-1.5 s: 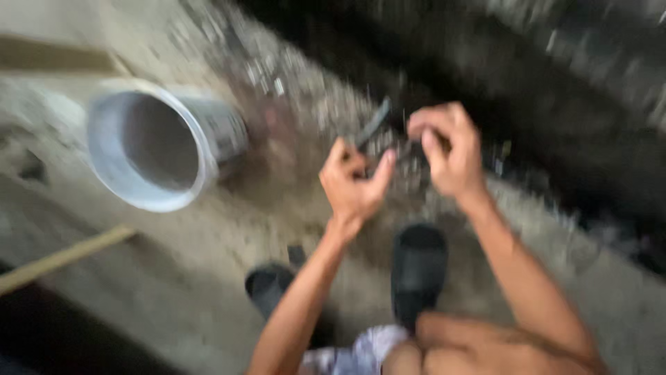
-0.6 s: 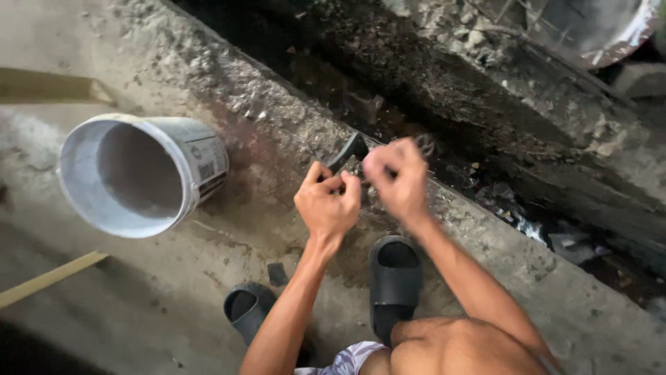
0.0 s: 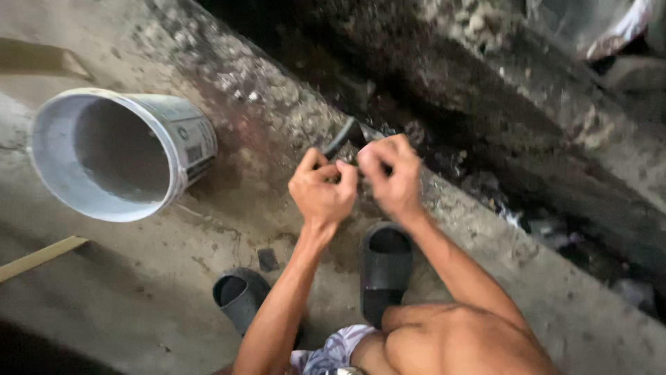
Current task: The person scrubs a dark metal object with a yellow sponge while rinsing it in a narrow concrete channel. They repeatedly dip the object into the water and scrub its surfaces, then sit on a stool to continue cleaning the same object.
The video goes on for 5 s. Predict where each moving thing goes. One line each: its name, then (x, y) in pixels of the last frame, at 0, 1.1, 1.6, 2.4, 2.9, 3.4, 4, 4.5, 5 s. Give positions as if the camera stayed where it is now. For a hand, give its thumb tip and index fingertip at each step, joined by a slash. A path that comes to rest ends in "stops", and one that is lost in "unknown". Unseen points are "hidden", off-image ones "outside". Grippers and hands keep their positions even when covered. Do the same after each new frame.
dark metal bracket: (352, 148) (358, 150) (354, 150) (350, 146) (363, 135) (361, 133) stops
folded black and brown sandpaper: (383, 167) (398, 139) (392, 142) (382, 147) (410, 123) (409, 136) (409, 138) (412, 119) (412, 128)
left hand: (341, 162)/(338, 173) (342, 169)/(343, 183) (342, 168)/(341, 183) (353, 143)/(344, 161) (356, 124)/(351, 147) (363, 130)/(354, 148) (368, 132)/(364, 153) (367, 131)/(361, 152) (372, 135)/(365, 157)
right hand: (370, 145)/(372, 142) (376, 140)/(376, 140) (369, 144)/(376, 142) (369, 128)/(371, 120) (393, 116)/(395, 111) stops

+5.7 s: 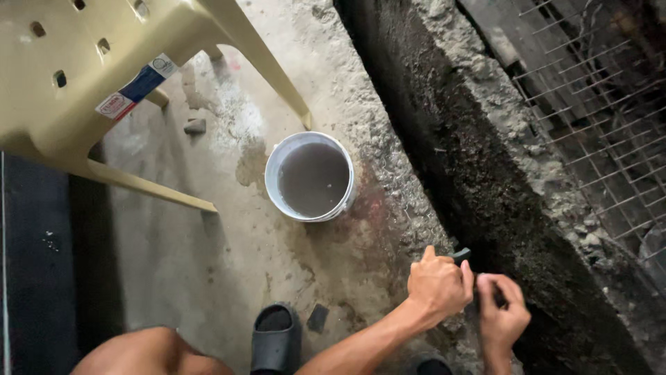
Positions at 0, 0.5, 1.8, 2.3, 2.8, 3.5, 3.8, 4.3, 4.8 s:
dark metal bracket: (465, 266) (471, 270) (470, 271) (476, 272) (473, 271) (474, 273) (475, 278) (471, 275) (467, 275)
folded black and brown sandpaper: (497, 297) (505, 292) (490, 306) (508, 294) (507, 296) (512, 294) (512, 295) (508, 298) (488, 306)

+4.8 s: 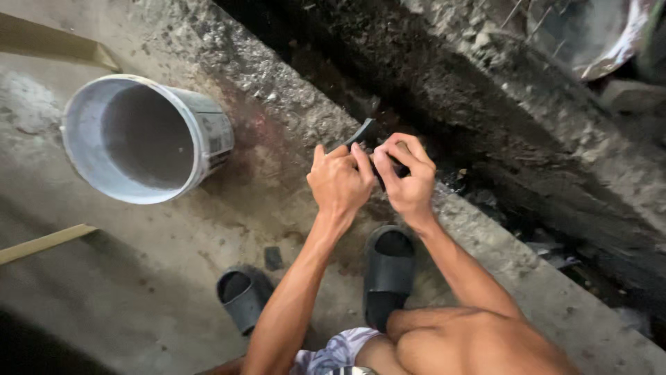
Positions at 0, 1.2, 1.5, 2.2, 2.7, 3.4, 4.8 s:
dark metal bracket: (368, 144) (348, 148) (354, 139) (504, 251) (573, 336) outside outside
folded black and brown sandpaper: (396, 165) (362, 128) (371, 118) hidden hidden outside outside
beige plastic chair: (42, 40) (42, 40) (42, 40) outside outside outside outside
left hand: (361, 146)/(359, 167) (308, 97)/(301, 104) (135, 126)/(136, 98) (83, 298)/(79, 293) (153, 287)/(162, 267) unknown
right hand: (382, 136)/(385, 133) (329, 109)/(337, 104) (341, 99)/(351, 95) (522, 215)/(535, 219) (600, 282)/(600, 286) outside outside

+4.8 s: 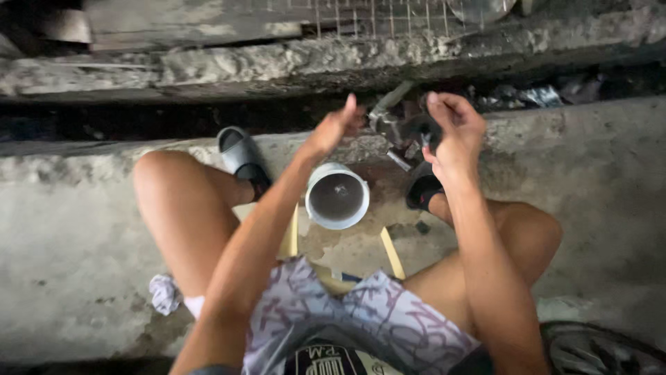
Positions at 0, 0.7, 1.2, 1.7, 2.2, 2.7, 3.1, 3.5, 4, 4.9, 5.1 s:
dark metal bracket: (398, 125) (277, 161) (288, 142) (307, 105) (294, 57) (295, 56) (296, 58) (298, 62) (285, 60) (289, 66) (285, 59)
folded black and brown sandpaper: (429, 130) (359, 174) (324, 195) (342, 106) (332, 36) (340, 42) (340, 41) (335, 37) (326, 39) (332, 44) (332, 43)
left hand: (356, 90)/(369, 105) (280, 143)/(275, 136) (279, 129)/(273, 129) (305, 75)/(297, 67) (293, 26)/(284, 38) (318, 58)/(281, 36) (318, 54)/(287, 40) (314, 53)/(285, 47) (311, 56)/(274, 48) (313, 67)/(280, 45) (311, 61)/(276, 40)
right hand: (434, 103)/(438, 107) (346, 98)/(348, 95) (303, 197)/(313, 190) (323, 85)/(332, 77) (314, 31)/(319, 25) (320, 54)/(331, 18) (321, 51)/(337, 15) (320, 26)/(332, 7) (313, 59)/(326, 3) (318, 64)/(326, 21) (325, 53)/(331, 17)

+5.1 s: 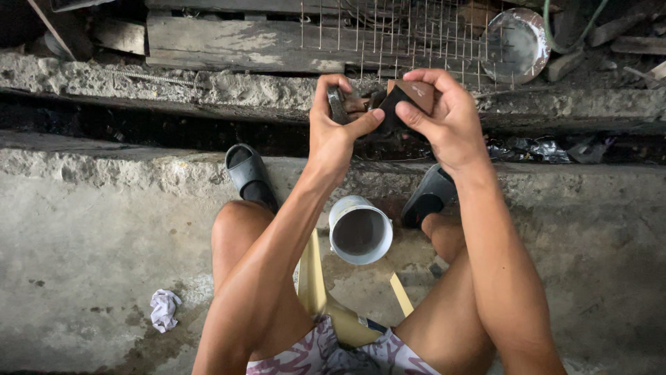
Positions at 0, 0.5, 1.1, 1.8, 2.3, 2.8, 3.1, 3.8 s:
dark metal bracket: (356, 109) (353, 101) (363, 113) (343, 113) (346, 120) stops
folded black and brown sandpaper: (406, 102) (409, 99) (416, 107) (385, 125) (378, 132) (371, 134) (371, 123) (368, 133)
left hand: (381, 114)/(350, 91) (378, 108)/(345, 86) (371, 107)/(349, 94) (350, 91)/(339, 95) (321, 83)/(341, 96) (312, 79)/(336, 98) (316, 84)/(336, 100) (323, 82)/(341, 99)
right hand: (399, 111)/(408, 78) (395, 112)/(415, 74) (403, 108)/(415, 82) (372, 119)/(379, 97) (361, 127)/(365, 107) (357, 127)/(362, 109) (360, 112)/(365, 96) (353, 127)/(360, 107)

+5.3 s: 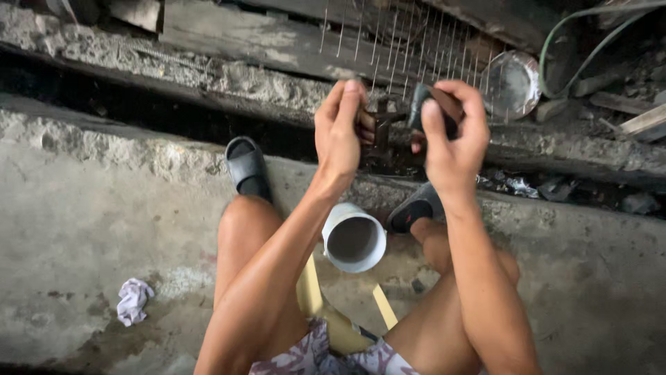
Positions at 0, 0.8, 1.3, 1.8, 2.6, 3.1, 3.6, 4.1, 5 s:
dark metal bracket: (379, 127) (372, 122) (372, 121) (371, 121) (361, 124) (363, 131) (361, 130) (362, 134) (358, 129)
folded black and brown sandpaper: (432, 112) (442, 139) (429, 131) (426, 127) (395, 131) (392, 134) (392, 133) (389, 132) (393, 122)
left hand: (351, 84)/(366, 106) (339, 83)/(357, 100) (366, 89)/(361, 100) (401, 112)/(363, 102) (357, 88)/(357, 95) (360, 91)/(359, 97) (358, 96)/(359, 103) (352, 87)/(362, 99) (344, 92)/(351, 99)
right hand: (429, 106)/(440, 91) (466, 134)/(443, 118) (436, 128)/(425, 112) (425, 124)/(424, 113) (384, 140)/(402, 96) (382, 140)/(399, 99) (386, 124)/(401, 85) (384, 133)/(397, 97) (394, 123)/(407, 91)

